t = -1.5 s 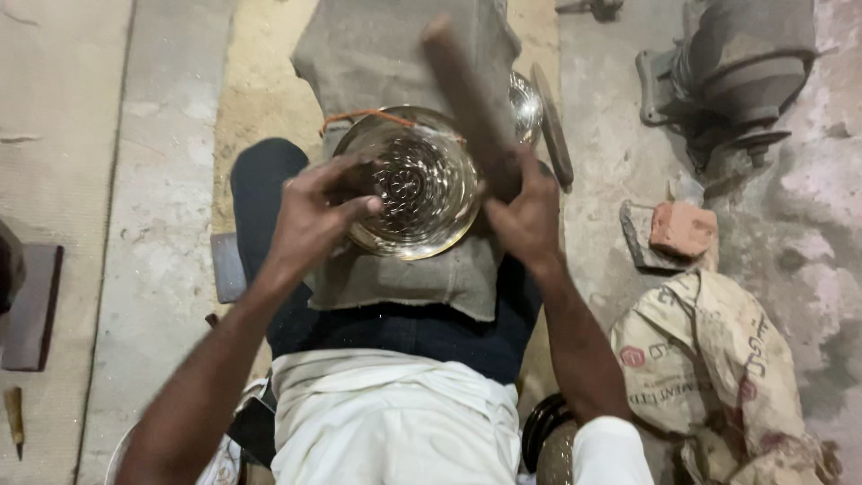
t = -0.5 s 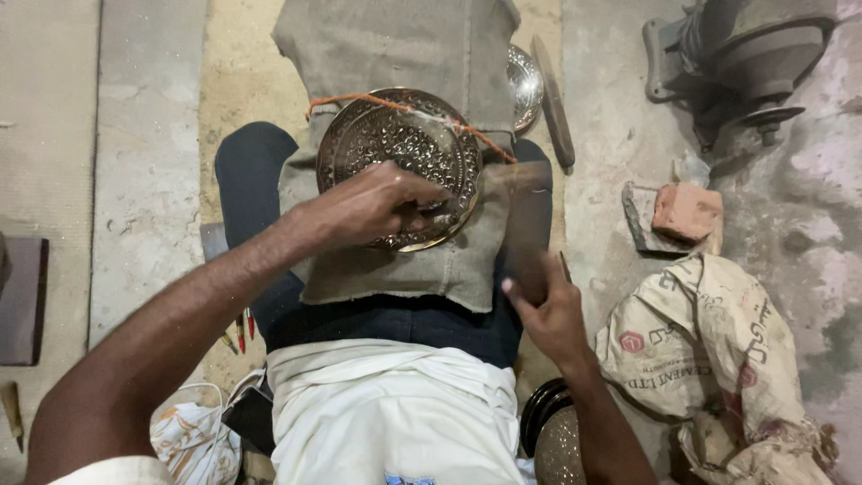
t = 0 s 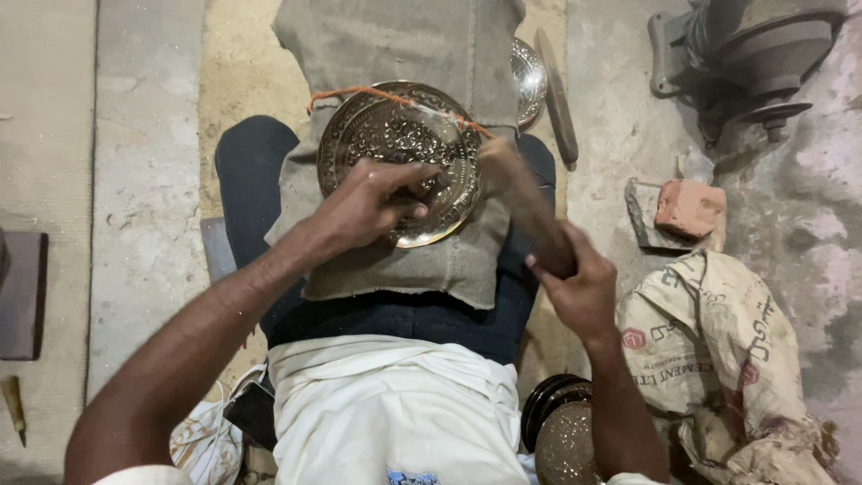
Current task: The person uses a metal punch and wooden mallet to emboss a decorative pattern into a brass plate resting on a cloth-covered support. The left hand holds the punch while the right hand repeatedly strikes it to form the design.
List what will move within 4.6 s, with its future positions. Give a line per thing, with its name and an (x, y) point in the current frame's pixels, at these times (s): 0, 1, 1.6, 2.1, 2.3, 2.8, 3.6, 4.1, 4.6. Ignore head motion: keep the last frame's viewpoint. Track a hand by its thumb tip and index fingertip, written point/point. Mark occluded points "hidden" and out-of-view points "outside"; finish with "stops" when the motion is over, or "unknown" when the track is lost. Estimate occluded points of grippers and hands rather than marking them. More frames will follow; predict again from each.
wooden mallet stick: (531, 213) (539, 182) (490, 187) (502, 190) (569, 161) (485, 174) (527, 152) (528, 149) (478, 175)
left hand: (423, 211)/(441, 169) (427, 209)/(445, 170) (424, 203)/(443, 187) (423, 202)/(446, 168) (426, 203)/(447, 172) (428, 196)/(438, 178) (424, 195)/(440, 163) (427, 196)/(443, 161) (422, 194)/(440, 175)
right hand: (528, 260)/(552, 231) (517, 227)/(542, 191) (511, 240)/(523, 194) (523, 230)/(542, 185) (537, 202)/(575, 163) (532, 227)/(519, 171) (527, 213)/(536, 159) (521, 214)/(539, 161) (521, 236)/(520, 175)

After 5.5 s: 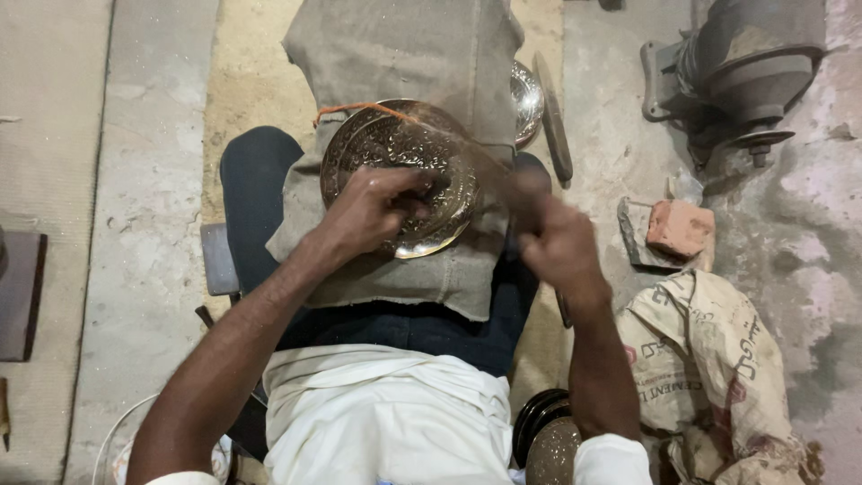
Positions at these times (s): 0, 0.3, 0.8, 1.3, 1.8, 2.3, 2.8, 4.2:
wooden mallet stick: (488, 175) (502, 162) (485, 164) (518, 150) (498, 153) (496, 156) (468, 147) (459, 156)
metal punch: (430, 186) (431, 183) (426, 181) (424, 180) (428, 180) (408, 175) (407, 175) (396, 182)
left hand: (410, 201)/(438, 180) (422, 204)/(441, 178) (419, 199)/(442, 171) (420, 201)/(436, 171) (420, 199)/(437, 172) (415, 197)/(423, 171) (390, 194)/(419, 165) (398, 189)/(418, 162)
right hand: (530, 232)/(518, 192) (549, 202)/(541, 160) (541, 210)/(530, 158) (517, 205)/(532, 153) (525, 227)/(521, 161) (512, 210)/(532, 168) (536, 183)/(526, 163) (527, 181)/(517, 155)

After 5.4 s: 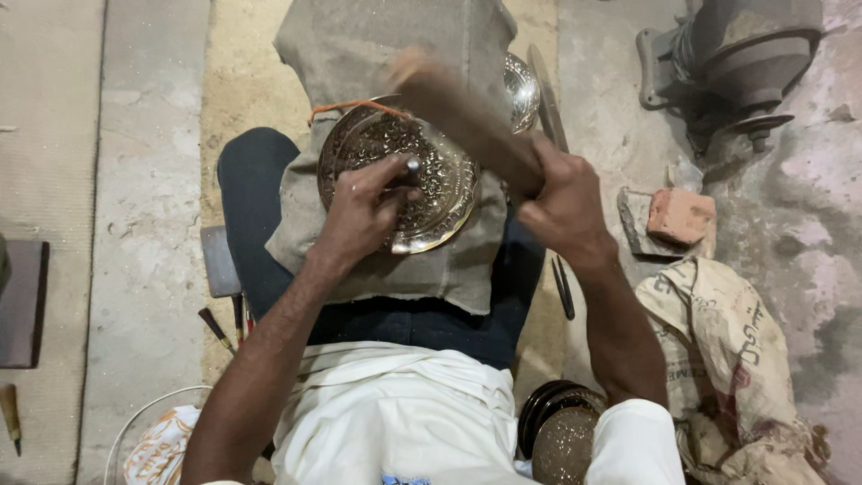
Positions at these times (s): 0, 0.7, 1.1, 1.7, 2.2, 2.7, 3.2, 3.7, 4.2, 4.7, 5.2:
wooden mallet stick: (477, 131) (531, 137) (515, 177) (515, 254) (484, 278) (488, 244) (518, 225) (489, 242) (516, 231) (533, 201) (518, 196)
metal punch: (411, 167) (375, 156) (405, 183) (420, 200) (418, 199) (405, 183) (410, 182) (404, 186) (414, 188) (411, 181) (411, 178)
left hand: (406, 186)/(416, 162) (392, 189)/(390, 150) (404, 214)/(419, 175) (405, 216)/(432, 197) (392, 208)/(431, 192) (393, 207)/(413, 173) (396, 210)/(412, 172) (395, 203)/(414, 173) (398, 209)/(421, 177) (406, 212)/(416, 171) (406, 205)/(417, 170)
right hand: (522, 188)/(508, 145) (506, 214)/(540, 172) (504, 237)/(532, 196) (482, 305)/(520, 266) (475, 326)/(481, 302) (501, 286)/(508, 273) (508, 280)/(514, 254) (500, 294)/(509, 283) (509, 283)/(512, 257) (539, 259)/(538, 242) (520, 254)/(521, 233)

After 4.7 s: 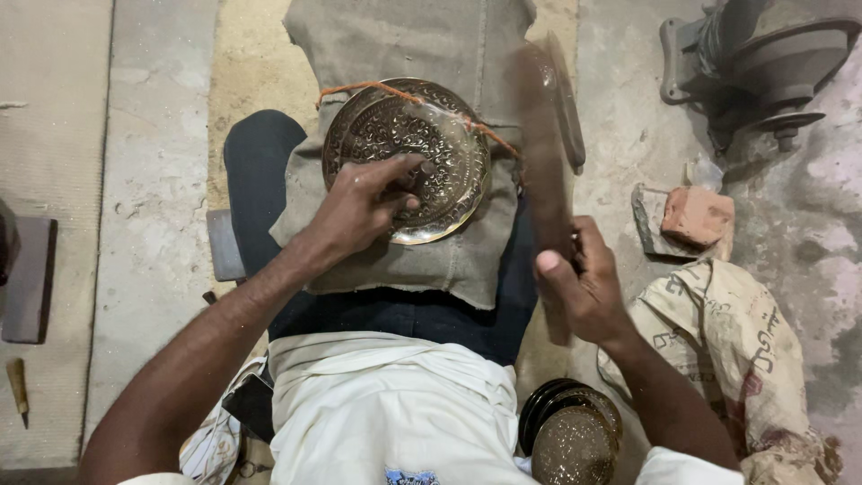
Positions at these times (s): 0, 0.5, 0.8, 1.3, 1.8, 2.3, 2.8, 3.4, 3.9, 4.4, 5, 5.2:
wooden mallet stick: (545, 195) (529, 189) (498, 224) (507, 209) (529, 204) (503, 234) (527, 247) (517, 131) (492, 119) (485, 94) (459, 141) (457, 142)
metal punch: (420, 170) (420, 167) (410, 174) (421, 171) (424, 171) (425, 177) (417, 164) (410, 164) (413, 167) (397, 165) (390, 174) (392, 175)
left hand: (414, 202)/(426, 160) (414, 195)/(426, 159) (414, 196)/(425, 165) (415, 197)/(428, 159) (412, 198)/(428, 161) (413, 199)/(435, 172) (406, 183)/(429, 164) (405, 191)/(415, 160) (409, 196)/(419, 169) (400, 189)/(406, 162) (403, 186)/(406, 166) (391, 184)/(406, 166)
right hand: (549, 254)/(548, 237) (529, 249)/(531, 228) (516, 276)/(530, 266) (525, 270)/(531, 257) (526, 267)/(527, 238) (519, 296)/(528, 289) (527, 305)/(525, 278) (518, 185)/(536, 145) (530, 198)/(518, 142) (494, 159)/(503, 132) (497, 157)/(506, 146) (500, 172)/(507, 147)

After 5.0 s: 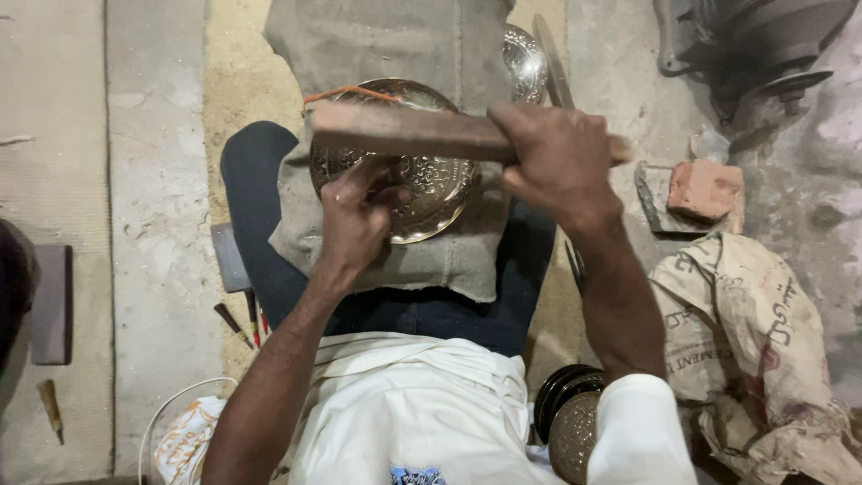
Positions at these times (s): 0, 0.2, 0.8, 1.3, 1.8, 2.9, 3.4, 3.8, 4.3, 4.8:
wooden mallet stick: (451, 135) (450, 136) (451, 146) (446, 120) (429, 113) (446, 130) (463, 141) (506, 130) (524, 200) (509, 191)
metal punch: (385, 174) (387, 175) (384, 179) (384, 162) (380, 160) (378, 172) (382, 173) (389, 140) (417, 153) (417, 155)
left hand: (399, 184)/(401, 165) (388, 184)/(400, 164) (388, 187)/(400, 170) (401, 186)/(395, 162) (406, 182)/(396, 169) (384, 177)/(394, 160) (381, 185)/(396, 163) (393, 174)/(395, 133) (393, 173)/(425, 150) (402, 173)/(422, 151)
right hand: (491, 147)/(499, 135) (496, 162)/(501, 136) (493, 178)/(494, 142) (498, 128)/(495, 111) (498, 146)/(484, 121) (502, 157)/(502, 127) (517, 156)/(509, 139) (512, 206)/(539, 165) (512, 250)/(547, 209) (534, 246)/(551, 197)

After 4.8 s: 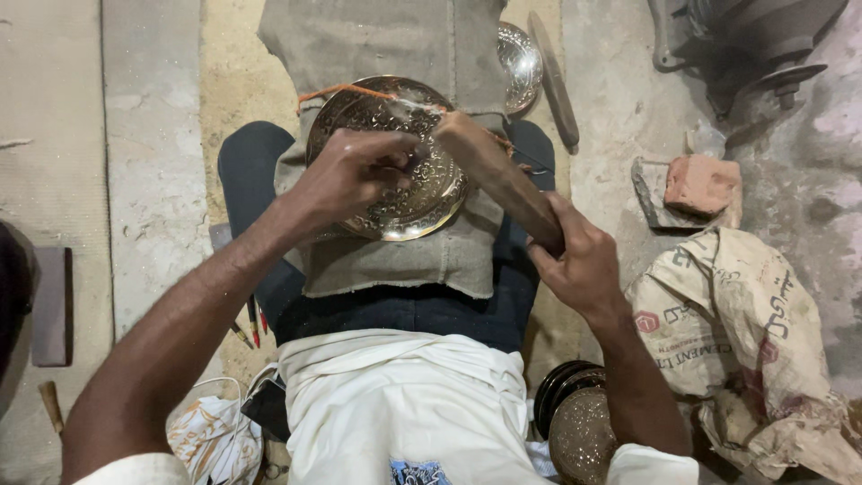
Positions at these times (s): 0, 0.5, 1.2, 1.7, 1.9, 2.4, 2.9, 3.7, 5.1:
wooden mallet stick: (506, 189) (545, 165) (517, 193) (495, 196) (491, 197) (497, 224) (519, 238) (519, 240) (496, 252)
metal punch: (414, 154) (416, 156) (420, 156) (410, 158) (412, 158) (429, 162) (435, 163) (437, 163) (442, 182)
left hand: (399, 172)/(419, 150) (404, 177)/(421, 153) (404, 172)/(427, 154) (408, 173)/(426, 156) (405, 170)/(425, 154) (411, 179)/(435, 164) (409, 174)/(439, 160) (412, 173)/(441, 161) (423, 188)/(450, 182)
right hand: (532, 243)/(548, 193) (528, 221)/(560, 185) (515, 243)/(542, 203) (514, 250)/(535, 218) (505, 260)/(531, 216) (488, 295)/(503, 257) (505, 297)/(519, 261) (504, 299)/(519, 265) (484, 303)/(490, 294)

